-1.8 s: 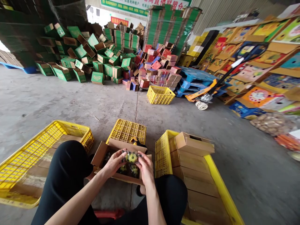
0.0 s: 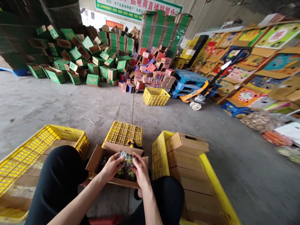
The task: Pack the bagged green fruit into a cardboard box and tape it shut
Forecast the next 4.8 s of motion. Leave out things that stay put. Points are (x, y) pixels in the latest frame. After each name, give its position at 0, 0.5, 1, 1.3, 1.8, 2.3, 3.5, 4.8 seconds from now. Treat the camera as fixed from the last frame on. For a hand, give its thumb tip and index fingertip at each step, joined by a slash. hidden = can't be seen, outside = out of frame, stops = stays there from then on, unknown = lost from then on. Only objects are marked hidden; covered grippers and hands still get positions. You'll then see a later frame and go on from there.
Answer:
green fruit in clear dotted bag: (127, 159) (127, 160) (128, 155) (126, 156) (129, 166) (131, 163) (129, 161) (129, 160)
left hand: (125, 155)/(125, 154) (125, 156)/(125, 153) (126, 156)/(127, 155) (127, 157)/(128, 153) (129, 160)/(133, 159) (128, 163)/(129, 156) (122, 153)/(126, 155) (125, 158)/(123, 156)
right hand: (136, 157)/(135, 152) (134, 159)/(135, 151) (134, 158)/(134, 154) (136, 156)/(134, 155) (135, 157)/(134, 160) (137, 157)/(136, 159) (136, 157)/(134, 157) (136, 157)/(135, 154)

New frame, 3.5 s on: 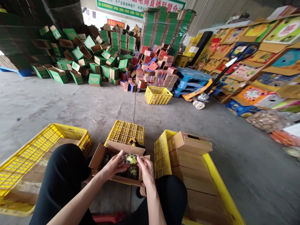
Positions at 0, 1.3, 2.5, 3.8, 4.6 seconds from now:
green fruit in clear dotted bag: (123, 172) (123, 172) (123, 172) hidden (125, 159)
left hand: (124, 151)/(128, 154) (127, 157)/(125, 154) (128, 162)/(130, 154) unknown
right hand: (137, 156)/(135, 156) (137, 156)/(137, 153) (138, 156)/(132, 156) (136, 166)/(133, 160) (129, 165)/(130, 154)

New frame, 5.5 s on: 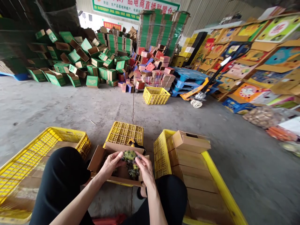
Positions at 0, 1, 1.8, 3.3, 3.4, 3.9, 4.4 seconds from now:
left hand: (123, 153)/(126, 153) (124, 150)/(125, 149) (127, 151)/(129, 156) (127, 152)/(130, 155) (127, 153)/(130, 153) (128, 155)/(129, 153) (128, 159)/(129, 151)
right hand: (136, 157)/(134, 152) (138, 157)/(139, 158) (138, 156)/(136, 153) (136, 160)/(136, 151) (137, 157)/(136, 152) (137, 159)/(138, 150) (138, 157)/(136, 155)

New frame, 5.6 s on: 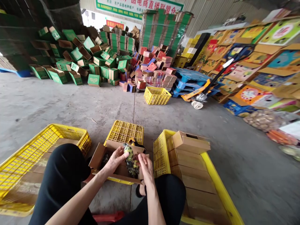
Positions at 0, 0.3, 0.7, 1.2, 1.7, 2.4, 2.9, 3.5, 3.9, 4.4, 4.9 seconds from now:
green fruit in clear dotted bag: (129, 154) (131, 158) (135, 160) (132, 159) (131, 157) (126, 156) (113, 163) (118, 167) (122, 170) stops
green fruit in clear dotted bag: hidden hidden hidden hidden hidden hidden (126, 165) (130, 166) (123, 159) (130, 160) (130, 159)
left hand: (129, 153)/(128, 150) (135, 163)/(133, 155) (131, 162)/(132, 157) (127, 153)/(129, 157) (127, 156)/(129, 154) (123, 154)/(123, 151) (117, 156)/(119, 152) unknown
right hand: (139, 154)/(136, 153) (136, 156)/(135, 156) (143, 153)/(142, 159) (139, 154)/(137, 155) (140, 153)/(137, 151) (132, 158)/(130, 157) (127, 164)/(126, 157) (123, 173)/(121, 176) (131, 159)/(129, 156) (138, 157)/(139, 156) (139, 157)/(138, 157)

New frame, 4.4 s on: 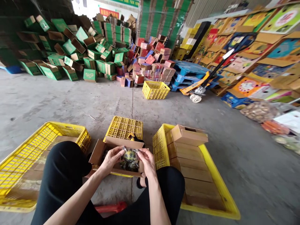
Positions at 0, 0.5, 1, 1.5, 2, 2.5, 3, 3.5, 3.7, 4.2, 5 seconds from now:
left hand: (125, 150)/(126, 148) (125, 147)/(125, 149) (121, 143)/(124, 147) (126, 149)/(127, 147) (127, 150)/(128, 147) (126, 152)/(127, 149) (126, 149)/(124, 150) (127, 149)/(127, 146) (127, 148)/(128, 148) (128, 152)/(125, 149) (127, 153)/(126, 148)

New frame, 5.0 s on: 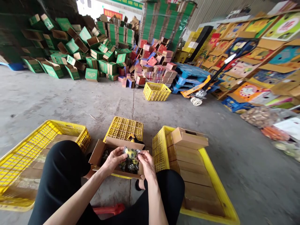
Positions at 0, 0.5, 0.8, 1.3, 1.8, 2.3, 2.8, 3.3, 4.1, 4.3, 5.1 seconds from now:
left hand: (128, 154)/(126, 150) (129, 159)/(129, 151) (129, 160)/(130, 150) (129, 159)/(129, 157) (124, 152)/(126, 149) (126, 153)/(127, 149) (127, 158)/(125, 149) (132, 160)/(130, 150) (129, 156)/(131, 155) (128, 154)/(131, 155) (128, 157)/(128, 149)
right hand: (138, 154)/(139, 152) (131, 160)/(132, 149) (132, 161)/(132, 150) (133, 158)/(134, 150) (136, 159)/(135, 150) (134, 157)/(139, 144) (136, 153)/(134, 152) (134, 155)/(131, 150) (135, 153)/(136, 153) (136, 152)/(136, 152) (141, 152)/(139, 150)

